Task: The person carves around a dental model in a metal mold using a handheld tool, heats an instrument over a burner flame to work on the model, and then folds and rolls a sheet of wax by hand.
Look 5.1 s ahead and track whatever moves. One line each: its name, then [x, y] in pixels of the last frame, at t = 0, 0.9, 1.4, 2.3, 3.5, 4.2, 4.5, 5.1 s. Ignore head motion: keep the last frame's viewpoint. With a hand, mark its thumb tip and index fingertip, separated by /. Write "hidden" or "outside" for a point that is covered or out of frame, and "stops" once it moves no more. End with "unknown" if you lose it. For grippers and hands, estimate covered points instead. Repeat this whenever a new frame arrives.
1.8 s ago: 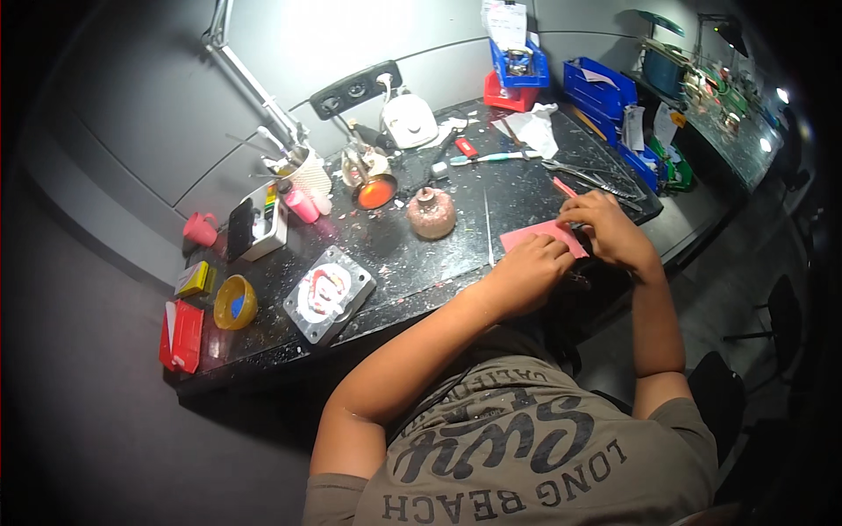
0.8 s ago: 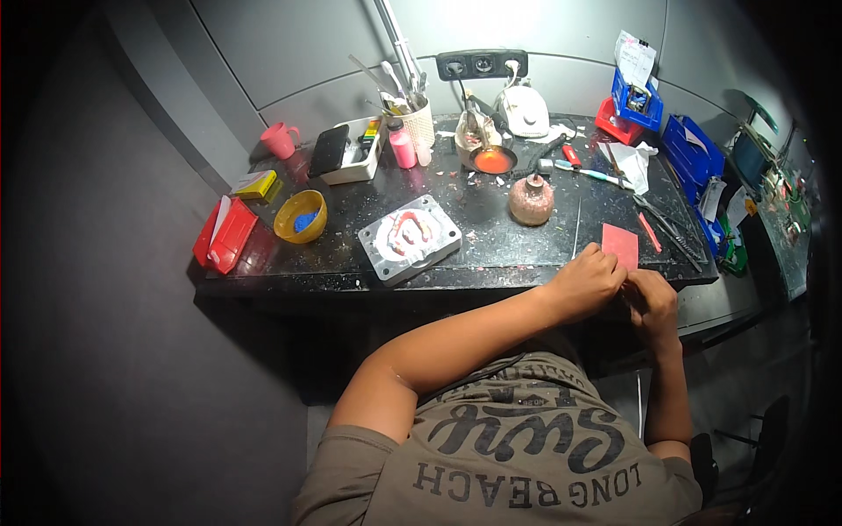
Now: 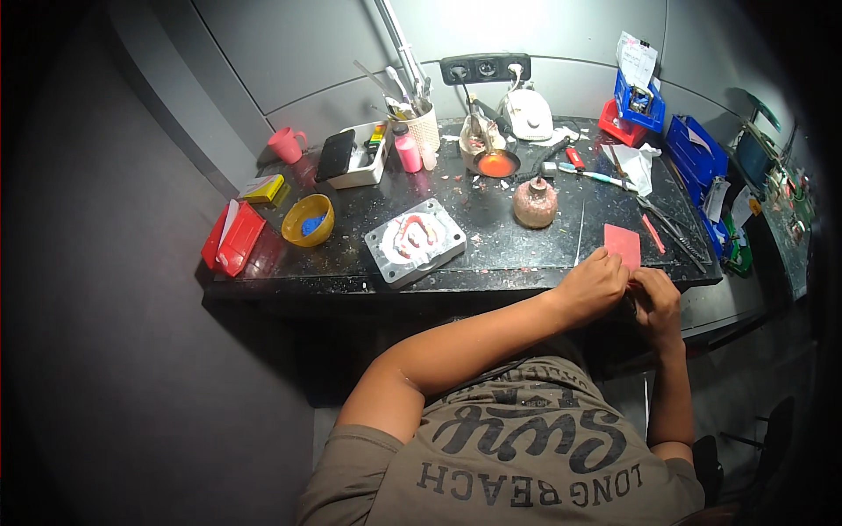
left hand: [616, 283]/[614, 276] [611, 281]/[610, 274] [607, 280]/[607, 271] [600, 279]/[603, 269] [605, 280]/[609, 277] [604, 281]/[606, 276] [592, 285]/[606, 275] [610, 286]/[613, 277]

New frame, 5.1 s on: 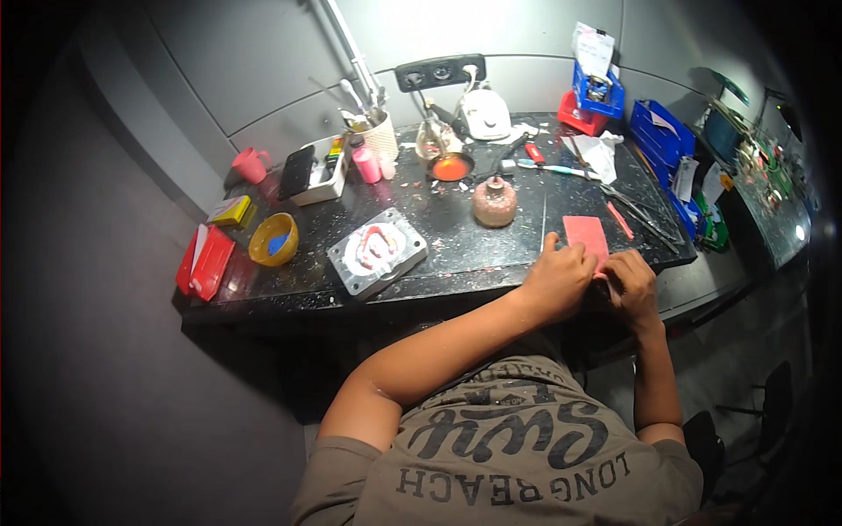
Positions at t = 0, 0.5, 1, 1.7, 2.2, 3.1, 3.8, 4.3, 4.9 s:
metal wax knife: [654, 230] [654, 230] [654, 230] [643, 224] [649, 236] [632, 248] [599, 262] [603, 269] [626, 266]
left hand: [580, 277]/[581, 267] [570, 278]/[576, 267] [567, 280]/[574, 265] [593, 282]/[596, 252] [588, 288]/[589, 252] [572, 281]/[580, 245] [574, 281]/[580, 240] [575, 279]/[581, 240] [582, 275]/[587, 228]
right hand: [597, 271]/[608, 267] [600, 270]/[613, 266] [606, 269]/[615, 264] [650, 236]/[656, 234] [656, 238]/[659, 235] [625, 245]/[621, 241] [594, 256]/[593, 241] [600, 264]/[596, 247] [628, 276]/[624, 261]

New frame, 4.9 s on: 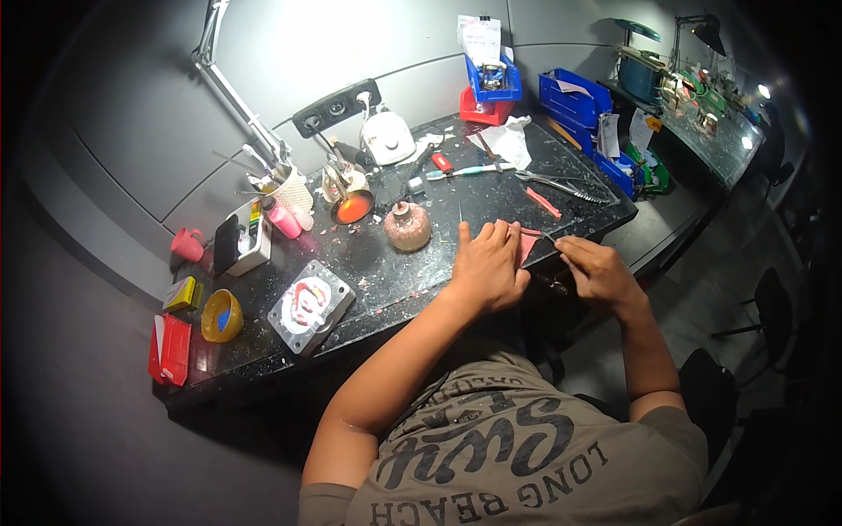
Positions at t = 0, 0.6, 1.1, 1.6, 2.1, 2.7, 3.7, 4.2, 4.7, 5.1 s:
pink wax sheet: [526, 243] [513, 237] [470, 224] stops
rolled pink wax strip: hidden hidden [544, 234] [545, 236] [530, 243] [529, 238] [527, 227] [526, 222] [474, 222] [347, 300]
metal wax knife: [559, 247] [545, 233] [558, 232] [572, 229] [588, 225] [562, 244] [576, 213] [521, 207] [515, 211] [508, 215]
left hand: [519, 268]/[512, 220] [522, 269]/[513, 227] [519, 232]/[522, 226] [515, 240]/[517, 224] [515, 239]/[511, 234] [513, 234]/[507, 232] [509, 228]/[507, 223] [507, 225]/[510, 219] [467, 241]/[469, 226] [347, 302]/[330, 286]
right hand: [566, 255]/[558, 242] [538, 227]/[544, 223] [545, 229]/[551, 224] [562, 202]/[562, 196] [574, 213]/[561, 212] [551, 239]/[545, 233] [570, 204]/[563, 212] [540, 213]/[536, 206] [481, 227]/[476, 222] [359, 300]/[354, 292]

